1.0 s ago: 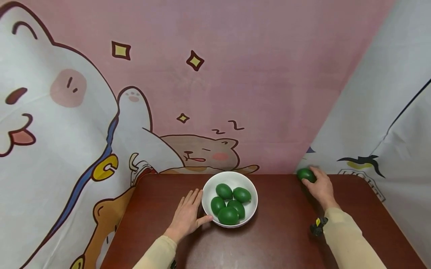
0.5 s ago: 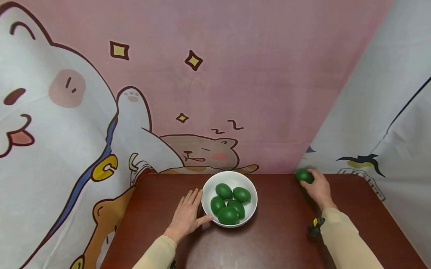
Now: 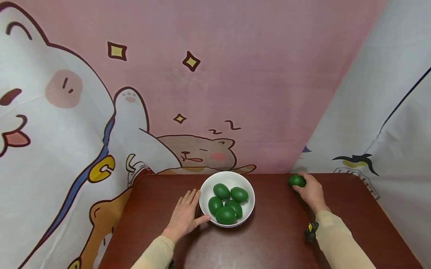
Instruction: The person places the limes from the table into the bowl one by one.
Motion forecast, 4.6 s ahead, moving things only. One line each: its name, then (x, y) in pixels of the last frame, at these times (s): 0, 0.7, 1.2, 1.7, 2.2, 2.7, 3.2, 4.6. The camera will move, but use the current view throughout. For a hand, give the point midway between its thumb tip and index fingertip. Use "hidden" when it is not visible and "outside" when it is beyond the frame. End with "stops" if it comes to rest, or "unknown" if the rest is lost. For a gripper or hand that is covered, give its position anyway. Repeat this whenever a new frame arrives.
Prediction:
green lime: (297, 181) (295, 186) (293, 192) (292, 196) (290, 202) (287, 206) (284, 210) (274, 202)
right hand: (302, 181) (299, 187) (298, 191) (296, 196) (295, 201) (291, 206) (287, 210) (279, 201)

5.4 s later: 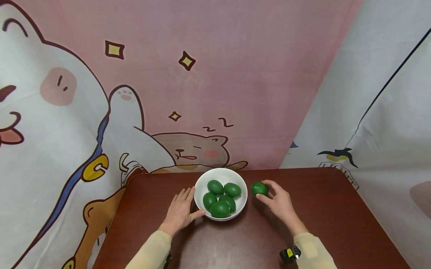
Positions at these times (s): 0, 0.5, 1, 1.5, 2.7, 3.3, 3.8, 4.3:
green lime: (260, 189) (256, 187) (251, 185) (247, 184) (237, 183) (231, 183) (227, 186) (224, 189)
right hand: (265, 189) (262, 187) (256, 186) (252, 184) (241, 183) (234, 184) (229, 186) (227, 188)

